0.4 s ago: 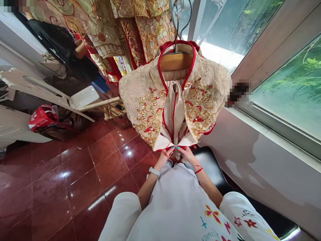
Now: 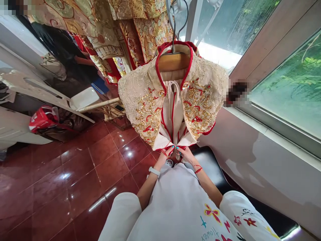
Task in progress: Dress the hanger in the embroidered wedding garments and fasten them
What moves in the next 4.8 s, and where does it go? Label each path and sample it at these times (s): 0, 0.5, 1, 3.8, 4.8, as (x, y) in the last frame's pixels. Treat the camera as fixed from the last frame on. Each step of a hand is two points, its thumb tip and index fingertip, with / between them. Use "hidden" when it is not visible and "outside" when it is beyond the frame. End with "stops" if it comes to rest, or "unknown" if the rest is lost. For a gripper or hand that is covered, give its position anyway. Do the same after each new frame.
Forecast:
left hand: (175, 147)/(172, 152) (175, 147)/(172, 151) (175, 146)/(173, 148) (171, 144)/(170, 146) (172, 143)/(172, 145)

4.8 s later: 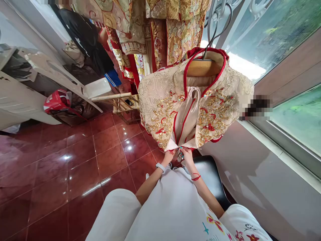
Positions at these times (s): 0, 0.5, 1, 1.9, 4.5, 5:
gold embroidered jacket with red trim: (192, 107) (191, 106) (190, 105) (188, 109) (189, 111) (183, 108)

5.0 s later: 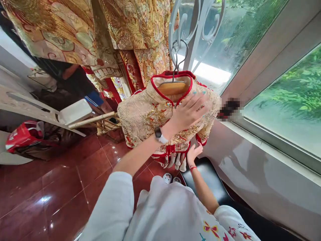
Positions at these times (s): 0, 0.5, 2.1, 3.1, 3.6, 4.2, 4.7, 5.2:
left hand: (193, 119)/(200, 114) (211, 97)/(208, 96) (203, 104)/(209, 98) unknown

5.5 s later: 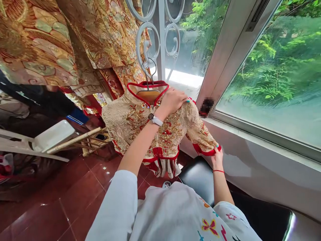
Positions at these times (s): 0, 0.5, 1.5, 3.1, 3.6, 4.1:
gold embroidered jacket with red trim: (154, 126) (154, 126) (157, 124) (155, 123) (162, 124) (155, 126)
left hand: (186, 99)/(184, 102) (196, 107)/(195, 106) (174, 154)/(172, 156) (130, 163)/(134, 163) (141, 157)/(139, 163) (152, 146)/(151, 143)
right hand: (212, 144)/(214, 144) (216, 150)/(214, 150) (185, 101)/(182, 100) (144, 140)/(141, 137) (179, 147)/(183, 148) (181, 164)/(183, 164)

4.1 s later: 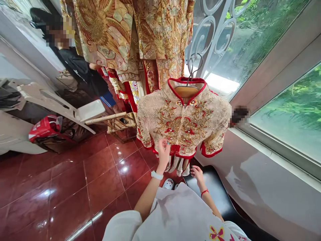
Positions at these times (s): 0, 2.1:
right hand: (192, 167)/(193, 167) (178, 152)/(178, 157)

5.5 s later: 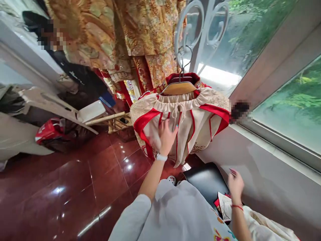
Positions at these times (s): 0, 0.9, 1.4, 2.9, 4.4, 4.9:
cream skirt with red trim: (181, 124) (184, 126) (182, 129) (182, 131) hidden (177, 133)
left hand: (174, 127)/(171, 123) (170, 132)/(175, 127) (162, 123)/(173, 113) (172, 122)/(175, 123) unknown

